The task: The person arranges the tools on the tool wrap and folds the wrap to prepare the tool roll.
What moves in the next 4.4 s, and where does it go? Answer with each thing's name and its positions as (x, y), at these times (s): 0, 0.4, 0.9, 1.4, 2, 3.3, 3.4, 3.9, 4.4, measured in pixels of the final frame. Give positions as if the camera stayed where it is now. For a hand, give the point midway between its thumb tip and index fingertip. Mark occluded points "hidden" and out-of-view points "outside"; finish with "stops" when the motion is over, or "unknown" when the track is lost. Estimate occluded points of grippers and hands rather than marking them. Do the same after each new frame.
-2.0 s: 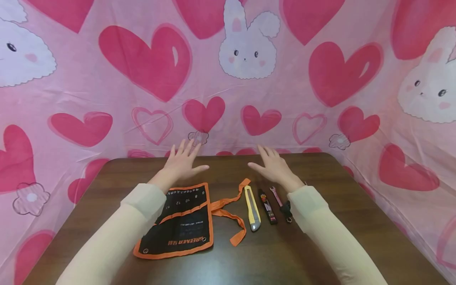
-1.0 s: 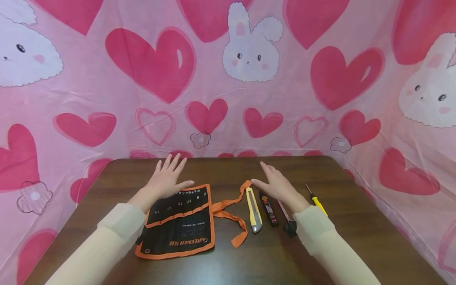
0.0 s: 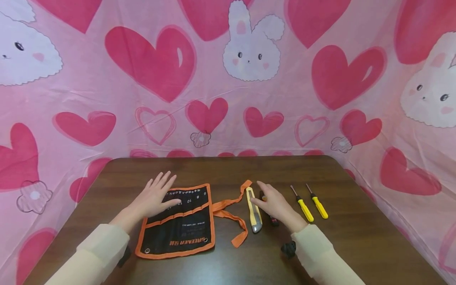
black and orange tool wrap: (178, 221) (178, 221) (178, 221) (177, 221) (178, 220) (185, 219) stops
left hand: (176, 190) (171, 197) (168, 204) (166, 211) (163, 214) (164, 217) (164, 218) (167, 223) (168, 226)
right hand: (255, 192) (253, 199) (252, 208) (251, 214) stops

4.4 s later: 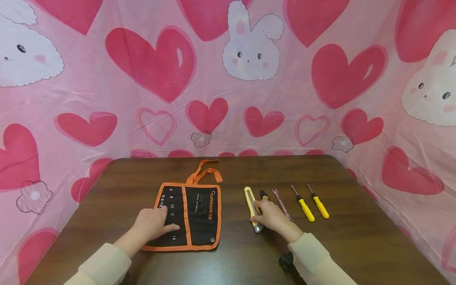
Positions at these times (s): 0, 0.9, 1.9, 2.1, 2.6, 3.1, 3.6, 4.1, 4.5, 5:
yellow utility knife: (253, 209) (253, 209) (252, 209) (252, 209) (252, 208) (251, 207) (246, 206) (233, 216) (227, 226) (220, 231)
right hand: (252, 214) (252, 214) (252, 219) (251, 218) (252, 216) (256, 218) (250, 214) (241, 222) (236, 229) (228, 234)

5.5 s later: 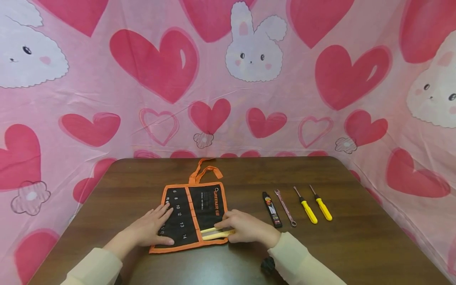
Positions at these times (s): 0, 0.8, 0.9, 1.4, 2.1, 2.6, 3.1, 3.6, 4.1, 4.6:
yellow utility knife: (217, 233) (214, 234) (214, 234) (214, 234) (210, 233) (209, 233) (208, 233) stops
right hand: (221, 235) (214, 237) (217, 234) (227, 235) (222, 234) (220, 234) (217, 236) (211, 238) (210, 239) (213, 232)

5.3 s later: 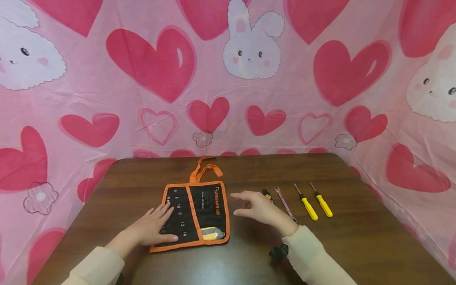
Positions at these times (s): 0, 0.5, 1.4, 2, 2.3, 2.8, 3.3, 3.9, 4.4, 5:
black blade case with label: (267, 196) (267, 196) (267, 196) (267, 206) (267, 206) (266, 205) (266, 201) (257, 196) (248, 197) (239, 201)
right hand: (231, 207) (247, 193) (269, 197) (272, 205) (271, 209) (273, 212) (274, 210) (266, 203) (256, 203) (246, 208)

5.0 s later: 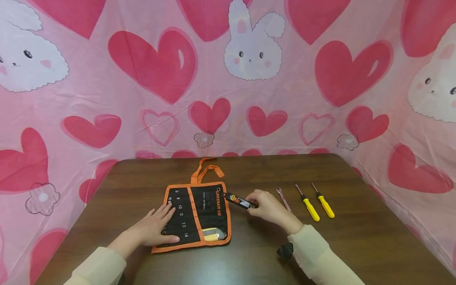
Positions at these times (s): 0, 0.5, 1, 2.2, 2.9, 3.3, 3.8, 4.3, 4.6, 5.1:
black blade case with label: (241, 202) (235, 208) (229, 213) (219, 218) (213, 220) (212, 218) (210, 221) stops
right hand: (247, 209) (240, 214) (236, 218) (224, 222) (219, 224) (218, 220) (216, 225) (211, 225) (205, 224) (214, 222)

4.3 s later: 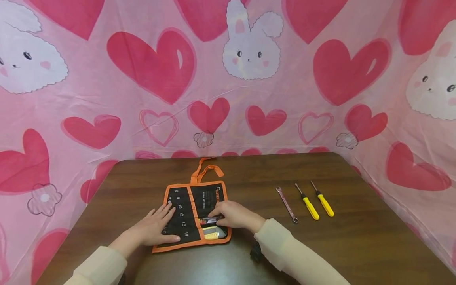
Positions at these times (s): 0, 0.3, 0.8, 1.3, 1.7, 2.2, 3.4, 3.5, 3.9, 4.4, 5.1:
right hand: (211, 224) (205, 224) (214, 221) (220, 223) (216, 223) (206, 224) (202, 221) (202, 218) (205, 208) (219, 192) (241, 180)

